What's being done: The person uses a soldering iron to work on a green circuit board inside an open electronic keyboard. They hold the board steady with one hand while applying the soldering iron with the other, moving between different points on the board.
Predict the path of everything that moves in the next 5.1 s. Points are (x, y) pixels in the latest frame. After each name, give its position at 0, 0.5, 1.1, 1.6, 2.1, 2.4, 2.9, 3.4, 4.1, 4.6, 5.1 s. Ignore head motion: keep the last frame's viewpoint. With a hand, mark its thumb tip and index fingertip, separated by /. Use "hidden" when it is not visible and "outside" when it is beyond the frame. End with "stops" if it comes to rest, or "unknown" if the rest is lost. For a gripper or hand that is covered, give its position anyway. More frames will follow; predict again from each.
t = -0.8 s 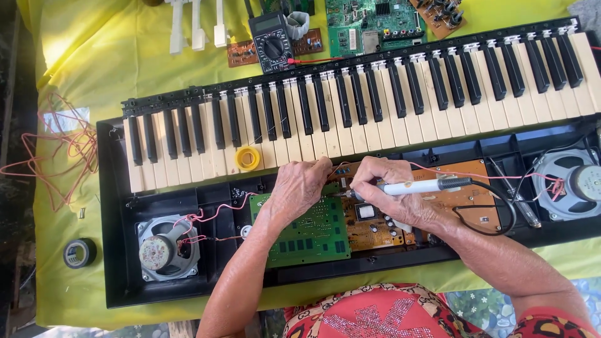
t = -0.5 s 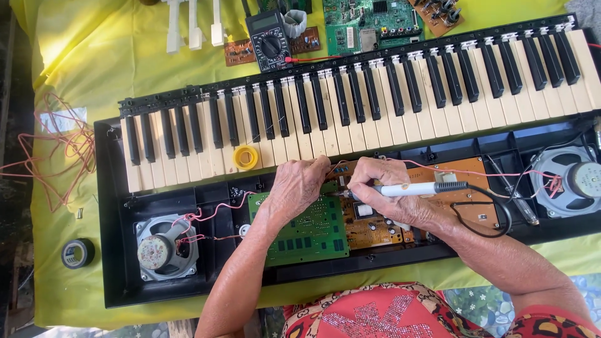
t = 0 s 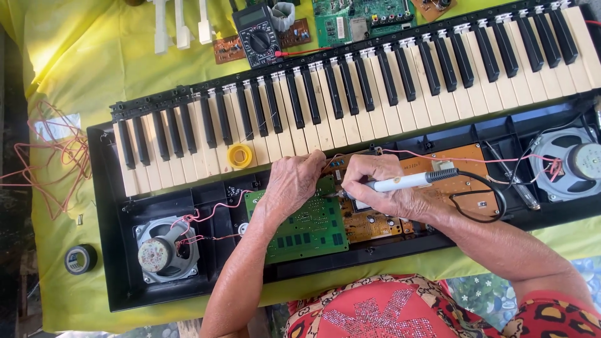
white soldering iron: (398, 183) (396, 184) (396, 187) (394, 191) (390, 195) (391, 185) (381, 191) (376, 212) (376, 208) (375, 212) (366, 227)
left hand: (320, 163)/(317, 166) (319, 163)/(316, 167) (319, 163)/(316, 168) (319, 163)/(315, 168) (319, 163)/(318, 165) (308, 177)/(314, 176) (283, 197)/(285, 191) (284, 188)/(286, 183) stops
right hand: (342, 182)/(352, 194) (341, 184)/(350, 195) (339, 181)/(350, 194) (340, 181)/(350, 195) (336, 184)/(344, 196) (337, 179)/(343, 191) (329, 184)/(332, 190) (328, 194)/(332, 203) (327, 193)/(330, 202) (326, 195)/(329, 202) (319, 209)/(326, 211)

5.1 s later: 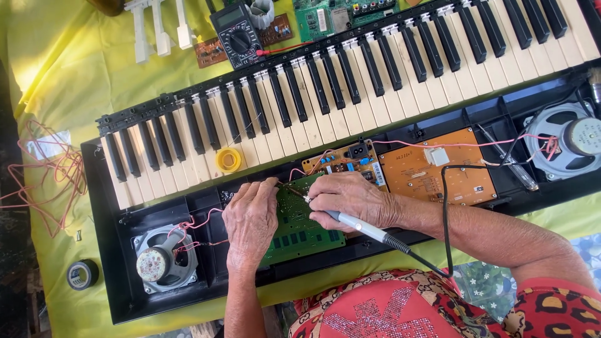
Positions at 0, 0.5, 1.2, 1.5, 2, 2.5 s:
white soldering iron: (358, 224) (371, 213) (371, 215) (372, 211) stops
left hand: (274, 186)/(276, 183) (274, 186)/(276, 180) (278, 189)/(279, 184) (286, 182)/(281, 173) (291, 154)/(280, 145) (286, 151)/(290, 136)
right hand: (309, 209)/(317, 211) (323, 199)/(328, 200) (324, 199)/(327, 204) (324, 197)/(328, 204) (325, 193)/(329, 202) (325, 196)/(330, 199)

